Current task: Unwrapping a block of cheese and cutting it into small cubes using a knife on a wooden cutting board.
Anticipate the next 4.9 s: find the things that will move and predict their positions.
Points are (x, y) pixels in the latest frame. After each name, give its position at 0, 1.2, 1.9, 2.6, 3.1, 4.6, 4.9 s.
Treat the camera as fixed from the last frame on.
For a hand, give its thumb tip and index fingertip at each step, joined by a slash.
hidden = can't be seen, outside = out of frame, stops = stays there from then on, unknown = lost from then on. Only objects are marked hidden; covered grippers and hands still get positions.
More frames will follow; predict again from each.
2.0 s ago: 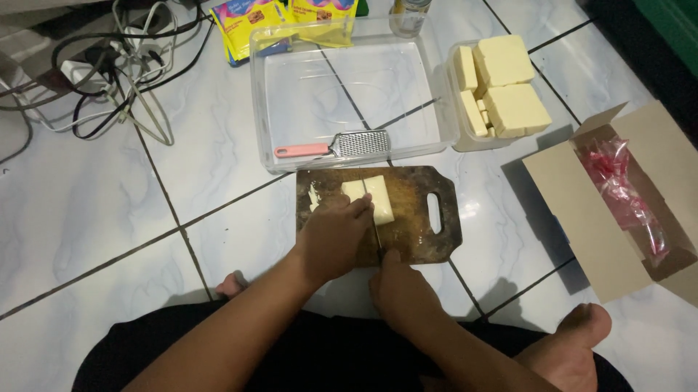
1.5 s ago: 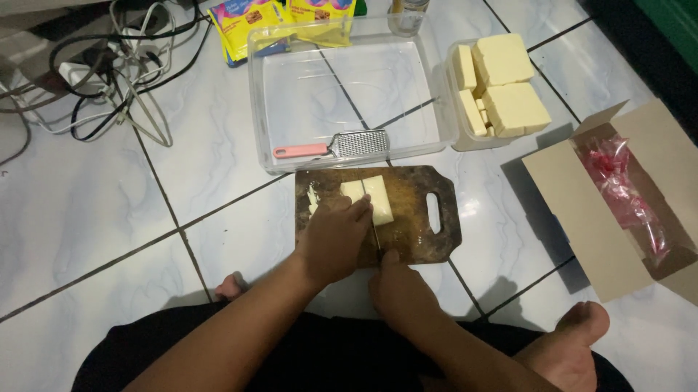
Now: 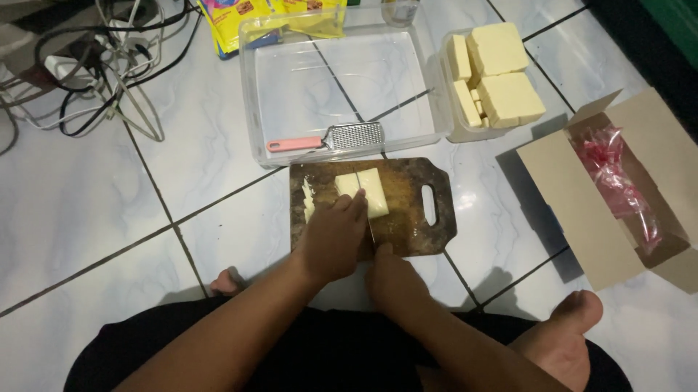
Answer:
black-handled kitchen knife: (371, 231) (370, 228) (370, 226) (382, 251) (438, 277) (443, 267) (422, 268)
left hand: (350, 249)/(365, 203) (345, 229)/(349, 189) (337, 219)/(337, 201) (336, 218)/(336, 193) (329, 201)/(370, 173) (366, 227)/(356, 176) (350, 233)/(348, 170)
right hand: (384, 272)/(380, 269) (372, 241)/(376, 283) (372, 243)/(376, 302) (393, 279)/(395, 319) (440, 299)/(431, 348) (453, 281)/(433, 315) (436, 288)/(416, 317)

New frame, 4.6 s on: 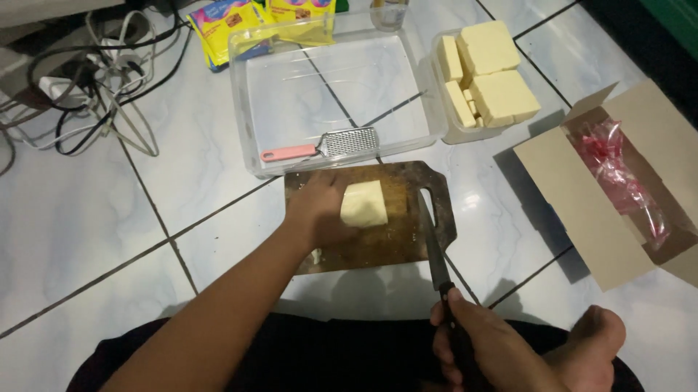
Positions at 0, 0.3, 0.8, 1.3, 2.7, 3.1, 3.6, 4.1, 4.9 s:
black-handled kitchen knife: (440, 272) (419, 274) (374, 246) (361, 227) stops
left hand: (361, 234)/(349, 182) (345, 240)/(341, 176) (356, 234)/(347, 183) (355, 233)/(348, 182) (355, 232)/(347, 183) (355, 232)/(347, 182) (355, 232)/(346, 183) (357, 235)/(360, 182) (356, 229)/(357, 201)
right hand: (451, 287)/(432, 322) (434, 294)/(415, 324) (378, 281)/(382, 264) (366, 273)/(368, 236) (365, 277)/(366, 237) (364, 278)/(364, 240) stops

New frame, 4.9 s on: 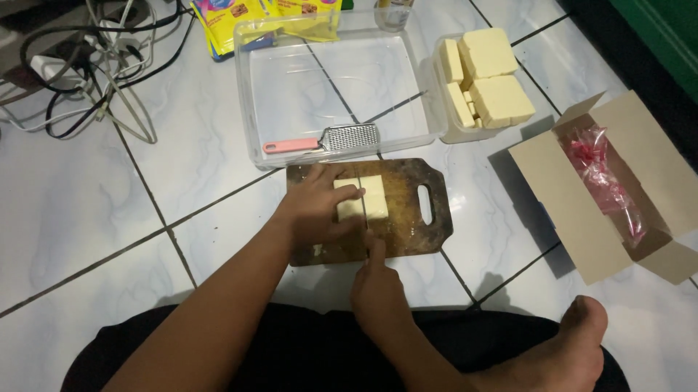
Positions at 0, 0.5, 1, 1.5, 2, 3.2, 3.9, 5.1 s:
black-handled kitchen knife: (365, 220) (364, 219) (364, 217) (365, 217) (366, 219) (369, 230) (444, 233) (444, 219)
pale yellow cheese block: (361, 198) (361, 198) (362, 198) (362, 199) (363, 199) (343, 196) (345, 202) hidden
left hand: (360, 221)/(361, 194) (366, 217)/(359, 195) (373, 217)/(361, 173) (356, 217)/(351, 171) (354, 226)/(344, 182) (354, 225)/(335, 175) (348, 227)/(349, 176) (377, 224)/(394, 186)
right hand: (366, 266)/(366, 237) (362, 269)/(364, 235) (363, 269)/(369, 235) (364, 270)/(369, 234) (366, 266)/(368, 234) (378, 289)/(379, 283) (467, 248)/(452, 224) (460, 236)/(447, 215)

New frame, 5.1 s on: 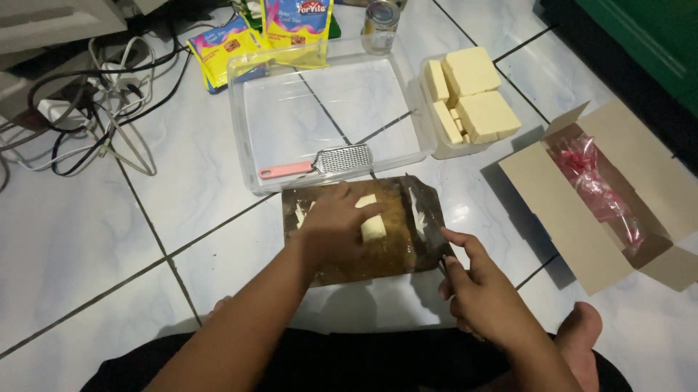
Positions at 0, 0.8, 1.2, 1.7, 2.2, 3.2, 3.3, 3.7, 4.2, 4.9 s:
black-handled kitchen knife: (434, 237) (437, 234) (441, 229) (436, 236) (432, 252) (309, 167) (306, 167) (317, 164) (312, 160) (310, 156)
pair of cut cheese cubes: (371, 218) (371, 218) (371, 218) (371, 218) (371, 218) (371, 218) (371, 218) (367, 219) (369, 220) (390, 202)
left hand: (372, 244)/(386, 206) (367, 244)/(378, 202) (382, 243)/(375, 183) (384, 242)/(372, 181) (366, 247)/(343, 265) (319, 225)/(315, 213) (321, 222)/(316, 211) (320, 219)/(315, 208) (317, 213)/(315, 215) (317, 207)/(315, 205)
right hand: (450, 255)/(437, 233) (455, 252)/(442, 228) (457, 255)/(449, 229) (453, 258)/(443, 233) (443, 267)/(429, 279) (375, 237)/(395, 211) (354, 245)/(366, 192) (368, 247)/(350, 188) (367, 250)/(360, 194) (390, 234)/(389, 180)

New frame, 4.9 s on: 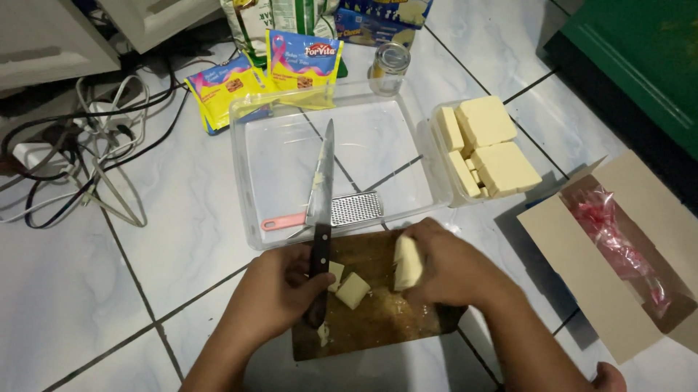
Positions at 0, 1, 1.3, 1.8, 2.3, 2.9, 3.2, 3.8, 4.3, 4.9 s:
black-handled kitchen knife: (323, 218) (320, 218) (323, 219) (317, 217) (303, 206) (304, 207) (305, 207) (309, 211) (311, 210) (302, 203)
pale yellow cheese block: (347, 286) (347, 286) (347, 286) (347, 286) (340, 290) (340, 292) (341, 292) (395, 169) (389, 176) (368, 247)
pair of cut cheese cubes: (407, 262) (412, 172) (408, 177) (408, 184) stops
left hand: (331, 277)/(329, 271) (330, 277)/(329, 274) (333, 276)/(331, 275) (327, 273)/(328, 269) (319, 263)/(320, 259) (319, 264)/(321, 260) (322, 264)/(323, 257) (324, 267)/(317, 270) (326, 266)/(321, 268) (320, 261)/(309, 248)
right hand: (409, 301)/(404, 236) (420, 197)/(416, 154) (420, 203)/(412, 164) (424, 182)/(406, 158) (359, 318)/(318, 261) (360, 303)/(323, 265) (370, 307)/(323, 265) (400, 201)/(402, 144) (397, 201)/(392, 152) (379, 287)/(372, 225)

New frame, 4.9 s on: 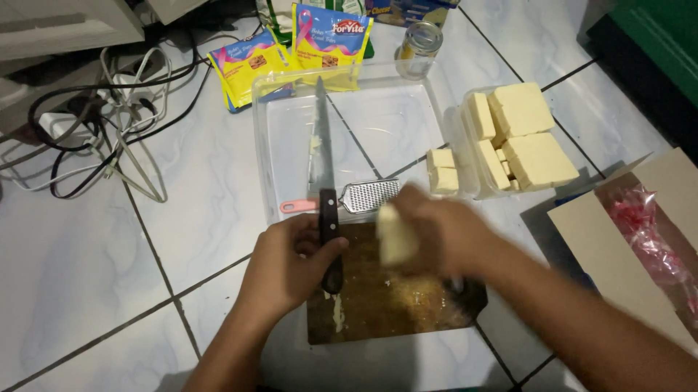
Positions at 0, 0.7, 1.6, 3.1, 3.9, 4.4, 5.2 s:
black-handled kitchen knife: (326, 185) (321, 183) (325, 186) (339, 194) (360, 206) (427, 224) (471, 274)
pale yellow cheese block: (394, 234) (371, 290) stops
pair of cut cheese cubes: (443, 171) (443, 171) (432, 175) (401, 290) stops
left hand: (343, 245)/(331, 232) (340, 240)/(338, 233) (344, 242)/(338, 242) (356, 244)/(344, 233) (375, 260)/(363, 239) (443, 321)/(429, 316) (327, 243)/(322, 238)
right hand: (400, 276)/(395, 212) (379, 255)/(357, 240) (432, 198)/(433, 158) (425, 258)/(427, 217) (430, 258)/(421, 235) (436, 263)/(459, 277) (507, 284)/(500, 288)

